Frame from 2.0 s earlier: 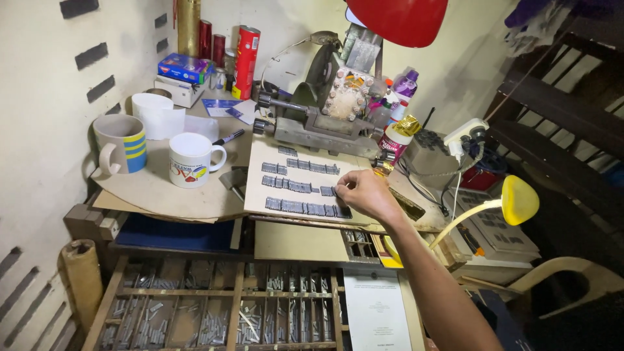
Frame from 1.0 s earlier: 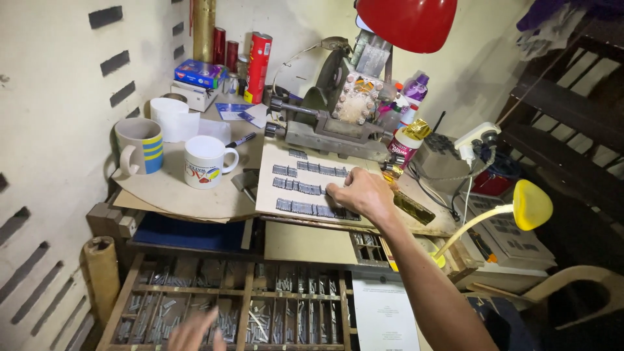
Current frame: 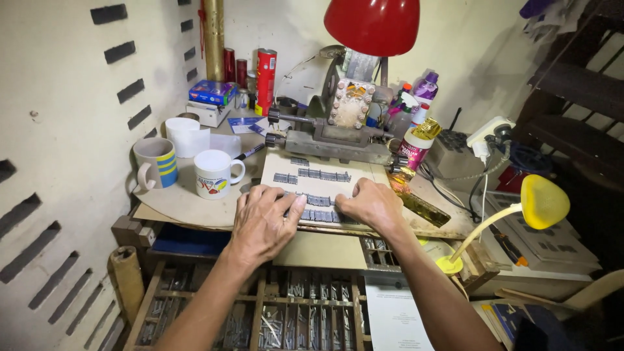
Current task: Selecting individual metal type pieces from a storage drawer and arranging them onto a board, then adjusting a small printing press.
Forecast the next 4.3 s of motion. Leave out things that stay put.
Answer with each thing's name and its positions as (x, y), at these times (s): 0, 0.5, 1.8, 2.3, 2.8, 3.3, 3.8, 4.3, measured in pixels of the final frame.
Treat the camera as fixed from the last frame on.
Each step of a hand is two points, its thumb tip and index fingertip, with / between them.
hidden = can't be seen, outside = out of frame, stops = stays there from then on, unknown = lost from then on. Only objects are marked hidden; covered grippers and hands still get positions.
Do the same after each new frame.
long row of metal type with spacer: (310, 199) (321, 206) stops
medium row of metal type: (324, 175) (324, 175) (330, 177) (334, 183) (335, 183) (331, 181) hidden hidden
left hand: (301, 200)/(295, 202) (286, 177)/(283, 189) (305, 168)/(294, 182) (312, 173)/(300, 186) (312, 173)/(300, 187) (303, 167)/(292, 179) (268, 184)/(272, 181) (273, 178)/(280, 175)
right hand: (337, 199)/(355, 205) (362, 187)/(362, 183) (357, 185)/(349, 174) (359, 187)/(352, 177) (358, 193)/(354, 186) (358, 193)/(352, 184) (301, 184)/(297, 177) (298, 181)/(294, 173)

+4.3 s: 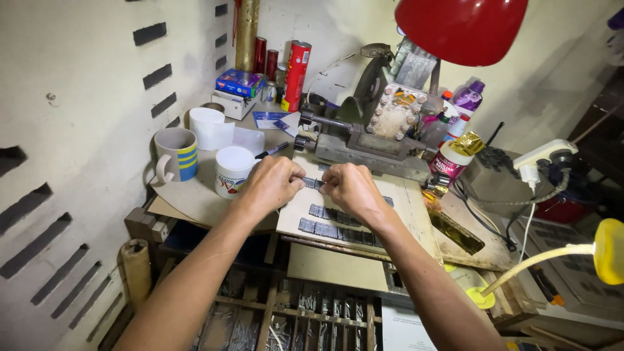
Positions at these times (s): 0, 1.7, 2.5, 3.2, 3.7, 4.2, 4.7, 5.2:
right hand: (326, 191)/(322, 182) (426, 302)/(425, 280) (400, 267)/(399, 247) (398, 268)/(398, 248) (400, 234)/(393, 224) (399, 233)/(392, 224) (447, 178)/(444, 173) (444, 135)/(429, 142)

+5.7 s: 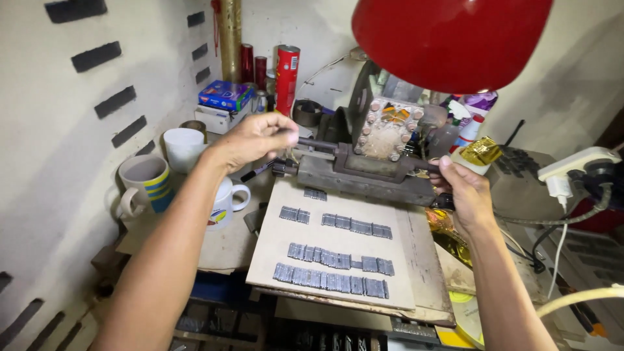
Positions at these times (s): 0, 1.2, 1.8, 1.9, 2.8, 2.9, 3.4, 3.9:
metal type holder with knobs: (363, 175) (366, 179) (364, 177) (363, 177) (365, 183) (363, 184) (385, 157) (376, 171)
left hand: (292, 140)/(294, 129) (280, 129)/(283, 122) (283, 133)/(291, 134) (271, 119)/(267, 153) (287, 131)/(289, 138) (288, 143)/(282, 164) (284, 102)/(288, 134) (278, 118)/(282, 136)
right hand: (443, 159)/(435, 162) (441, 163)/(436, 162) (437, 169)/(436, 159) (437, 168)/(438, 159) (443, 171)/(440, 175) (447, 165)/(440, 170) (503, 118)/(488, 122) (501, 137)/(478, 136)

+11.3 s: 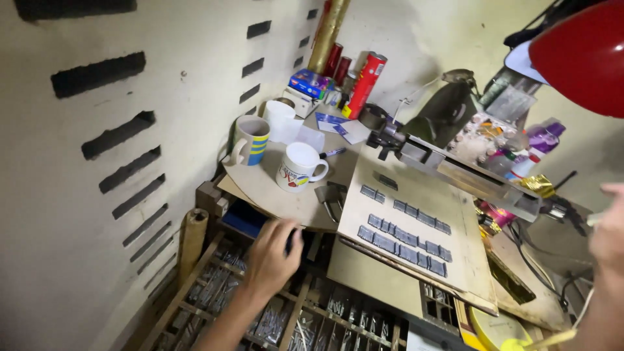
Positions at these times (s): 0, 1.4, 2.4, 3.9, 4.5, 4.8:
left hand: (301, 240)/(302, 225) (353, 232)/(355, 202) (307, 223)/(310, 223) (316, 231)/(320, 220) (315, 227)/(318, 212) (357, 244)/(362, 221)

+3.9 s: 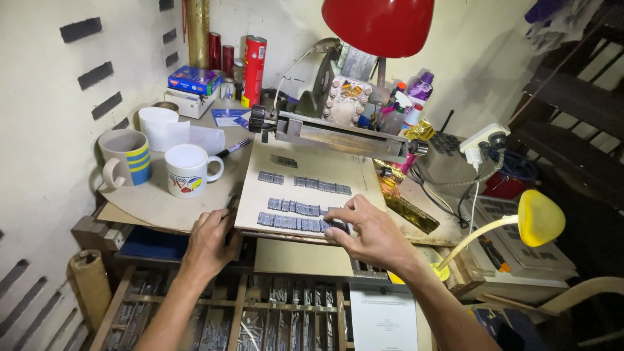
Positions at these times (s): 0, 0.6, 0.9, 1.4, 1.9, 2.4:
small block of metal type: (337, 227) (337, 226) (350, 227) (357, 227) (356, 231) (350, 235)
left hand: (237, 233)/(238, 221) (232, 230)/(231, 214) (263, 236)/(261, 213) (321, 249)/(335, 235) (325, 246)/(338, 233) (333, 246)/(339, 233)
right hand: (332, 231)/(323, 216) (326, 229)/(322, 218) (336, 233)/(337, 225) (352, 243)/(345, 221) (350, 243)/(346, 226) (353, 252)/(354, 235)

